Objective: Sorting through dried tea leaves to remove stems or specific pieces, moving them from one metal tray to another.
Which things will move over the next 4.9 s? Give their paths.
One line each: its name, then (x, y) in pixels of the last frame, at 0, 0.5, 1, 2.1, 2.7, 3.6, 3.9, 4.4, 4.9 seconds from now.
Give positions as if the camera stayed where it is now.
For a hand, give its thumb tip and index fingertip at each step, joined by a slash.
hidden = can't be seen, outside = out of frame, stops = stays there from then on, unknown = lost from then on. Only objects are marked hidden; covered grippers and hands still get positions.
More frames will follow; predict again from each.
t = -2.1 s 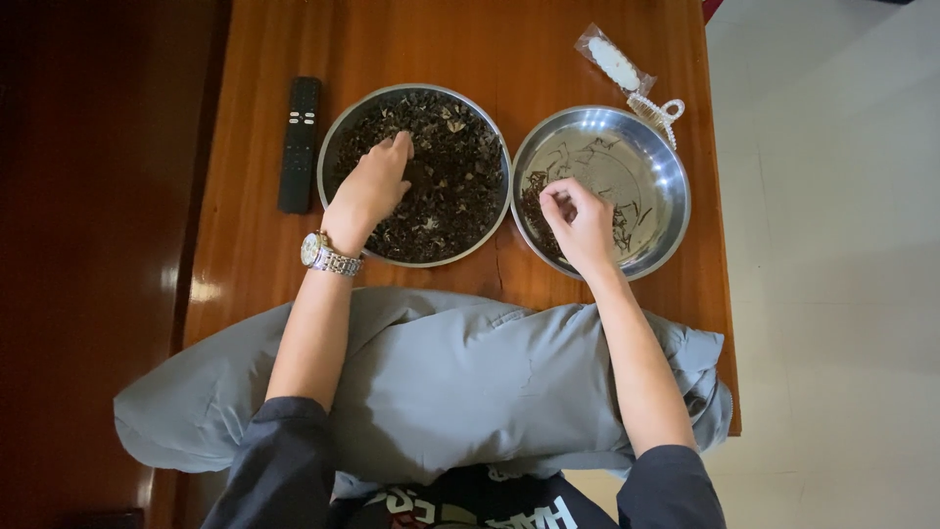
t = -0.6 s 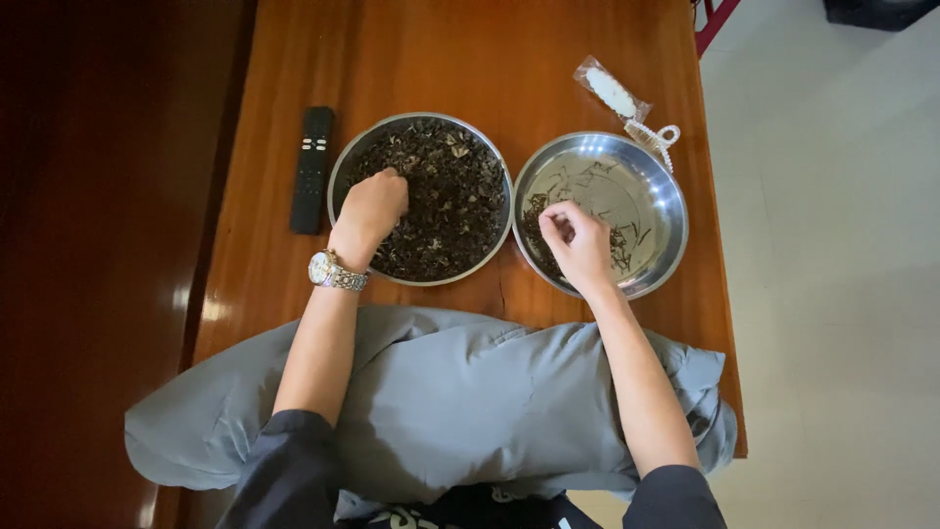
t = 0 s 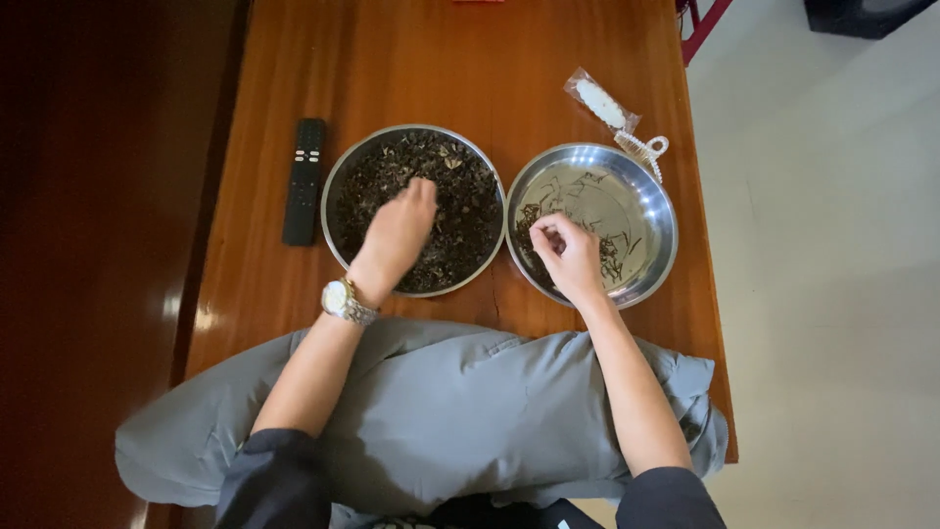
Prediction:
left hand: (430, 213)/(422, 197) (501, 239)/(490, 239) (511, 244)/(496, 245) (418, 270)/(376, 223) (410, 212)/(406, 183) (423, 207)/(420, 199) (424, 204)/(422, 197) (422, 198)/(414, 190) (408, 184)/(393, 187)
right hand: (533, 229)/(532, 232) (516, 240)/(515, 239) (515, 244)/(513, 248) (546, 226)/(564, 253) (538, 230)/(553, 251) (533, 233)/(543, 248) (532, 231)/(542, 249) (534, 234)/(539, 245) (472, 267)/(462, 264)

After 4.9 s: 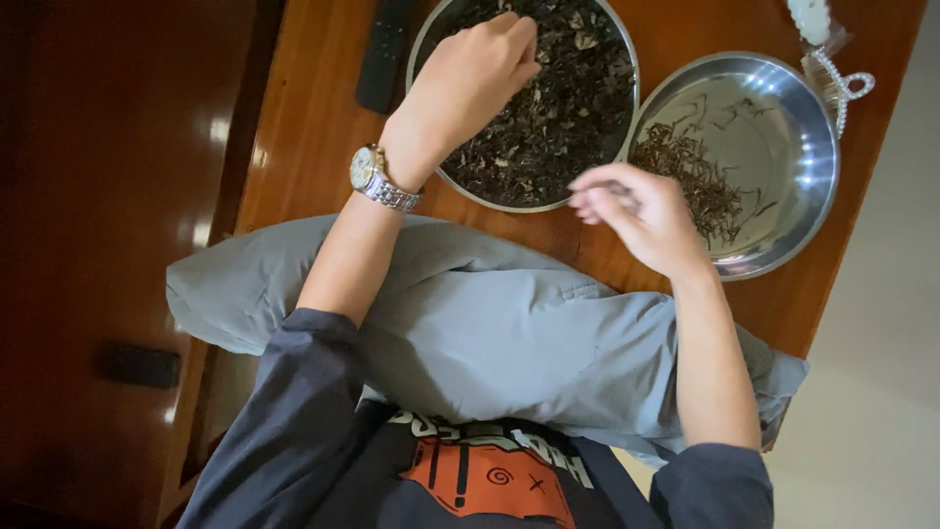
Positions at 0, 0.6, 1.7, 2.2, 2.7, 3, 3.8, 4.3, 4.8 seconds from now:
left hand: (537, 63)/(518, 62) (533, 56)/(517, 49) (533, 56)/(510, 54) (533, 56)/(510, 54) (537, 63)/(518, 58) (543, 86)/(530, 72) (552, 118)/(553, 123) (541, 115)/(550, 116) (541, 127)/(540, 120)
right hand: (588, 197)/(575, 189) (464, 158)/(471, 150) (515, 129)/(502, 143) (498, 121)/(494, 139) (569, 133)/(573, 129) (590, 129)/(591, 116) (673, 145)/(675, 137) (665, 150)/(672, 146) (659, 146)/(672, 150)

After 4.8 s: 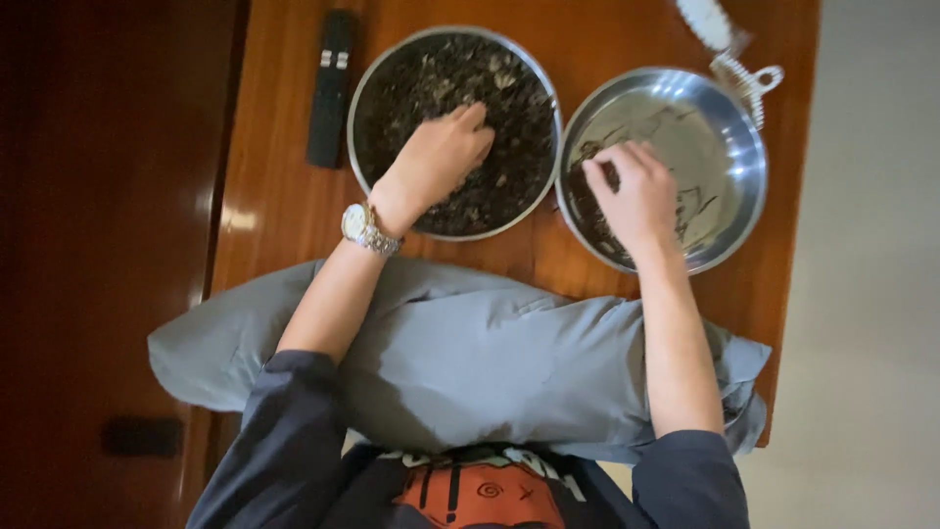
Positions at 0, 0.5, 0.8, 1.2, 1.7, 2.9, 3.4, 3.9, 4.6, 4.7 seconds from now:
left hand: (475, 159)/(470, 154) (500, 147)/(509, 143) (545, 174)/(551, 184) (534, 169)/(539, 162) (467, 162)/(460, 104) (466, 131)/(462, 123) (475, 131)/(471, 123) (544, 186)/(542, 182) (546, 177)/(556, 177) (529, 159)/(538, 164)
right hand: (581, 161)/(594, 163) (571, 167)/(573, 169) (544, 186)/(558, 190) (563, 173)/(566, 173) (575, 169)/(577, 169) (573, 169)/(580, 166) (572, 166)/(578, 169) (555, 180)/(557, 174) (553, 179)/(564, 179) (569, 170)/(568, 171)

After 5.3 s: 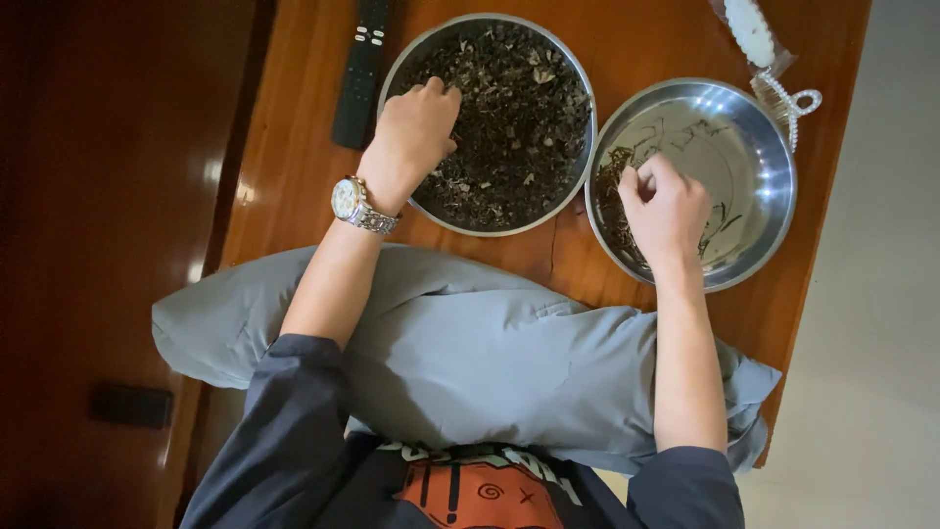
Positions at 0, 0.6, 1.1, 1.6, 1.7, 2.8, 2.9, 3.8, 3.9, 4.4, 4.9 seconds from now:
left hand: (449, 146)/(445, 112) (451, 138)/(459, 112) (459, 131)/(457, 117) (470, 122)/(466, 117) (471, 106)/(465, 104) (468, 141)/(458, 115) (468, 145)/(459, 118) (468, 118)/(469, 114) (467, 121)/(469, 111) (471, 101)/(477, 98) (485, 118)/(486, 107)
right hand: (634, 168)/(645, 195) (616, 172)/(628, 185) (617, 171)/(628, 188) (616, 170)/(624, 184) (619, 171)/(627, 182) (611, 175)/(621, 184) (611, 176)/(622, 185) (612, 173)/(621, 188) (607, 174)/(615, 185) (615, 168)/(621, 187) (605, 175)/(616, 182)

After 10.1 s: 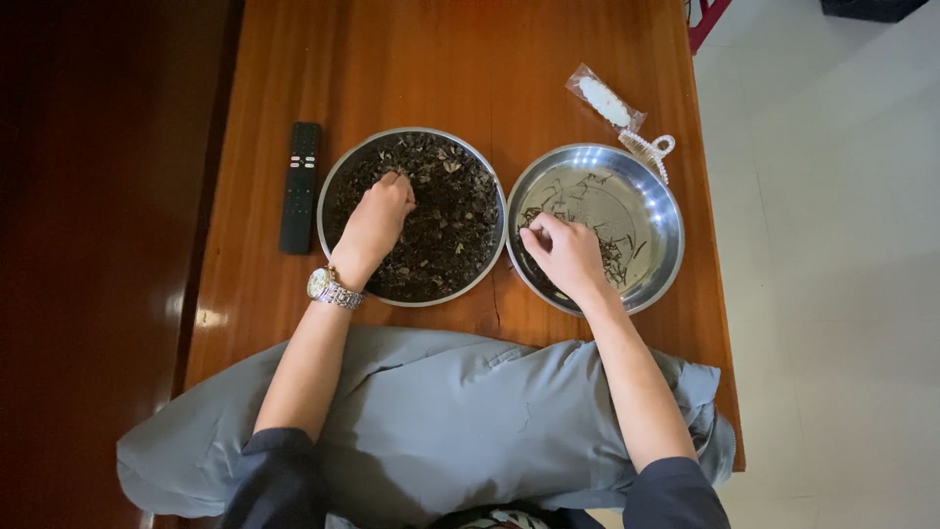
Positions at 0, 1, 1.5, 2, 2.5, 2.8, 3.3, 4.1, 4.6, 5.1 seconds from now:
dried tea stem: hidden hidden hidden (509, 237) (510, 234) (510, 231) (536, 218) hidden hidden hidden
left hand: (412, 205)/(405, 204) (407, 205)/(400, 205) (446, 232)/(463, 219) (487, 242)/(495, 237) (494, 239)/(502, 236) (503, 237)/(503, 234) (501, 237)/(492, 239) (486, 230)/(485, 230) (375, 201)/(397, 198) (425, 218)/(411, 211)
right hand: (522, 232)/(532, 241) (523, 233)/(531, 243) (510, 239)/(516, 241) (499, 244)/(507, 240) (504, 238)/(504, 236) (513, 237)/(508, 238) (532, 224)/(542, 222) (522, 228)/(526, 226) stops

